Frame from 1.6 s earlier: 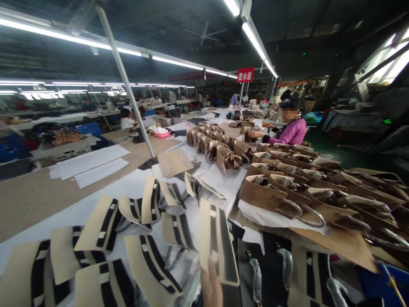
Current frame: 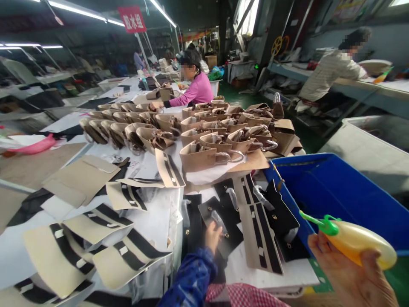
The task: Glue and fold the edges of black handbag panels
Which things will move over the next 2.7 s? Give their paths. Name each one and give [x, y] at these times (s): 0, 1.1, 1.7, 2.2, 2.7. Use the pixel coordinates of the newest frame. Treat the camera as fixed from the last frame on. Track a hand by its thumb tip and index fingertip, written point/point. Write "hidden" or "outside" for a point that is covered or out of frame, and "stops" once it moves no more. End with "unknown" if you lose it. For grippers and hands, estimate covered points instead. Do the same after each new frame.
yellow glue bottle with green nozzle: hidden [361, 256] [367, 268] [379, 276] [386, 279]
black and beige striped handbag panel: hidden [212, 245] [229, 279] [229, 287] [229, 284]

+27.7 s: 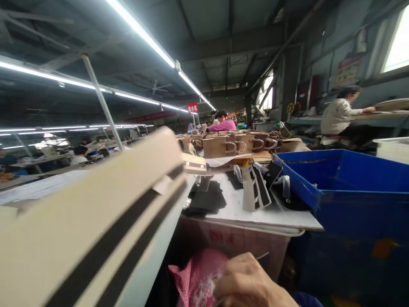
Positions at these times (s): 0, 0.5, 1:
black and beige striped handbag panel: hidden [214, 281] [196, 296]
right hand: [224, 300]/[215, 294] [220, 275]/[214, 274] [192, 288]/[178, 283]

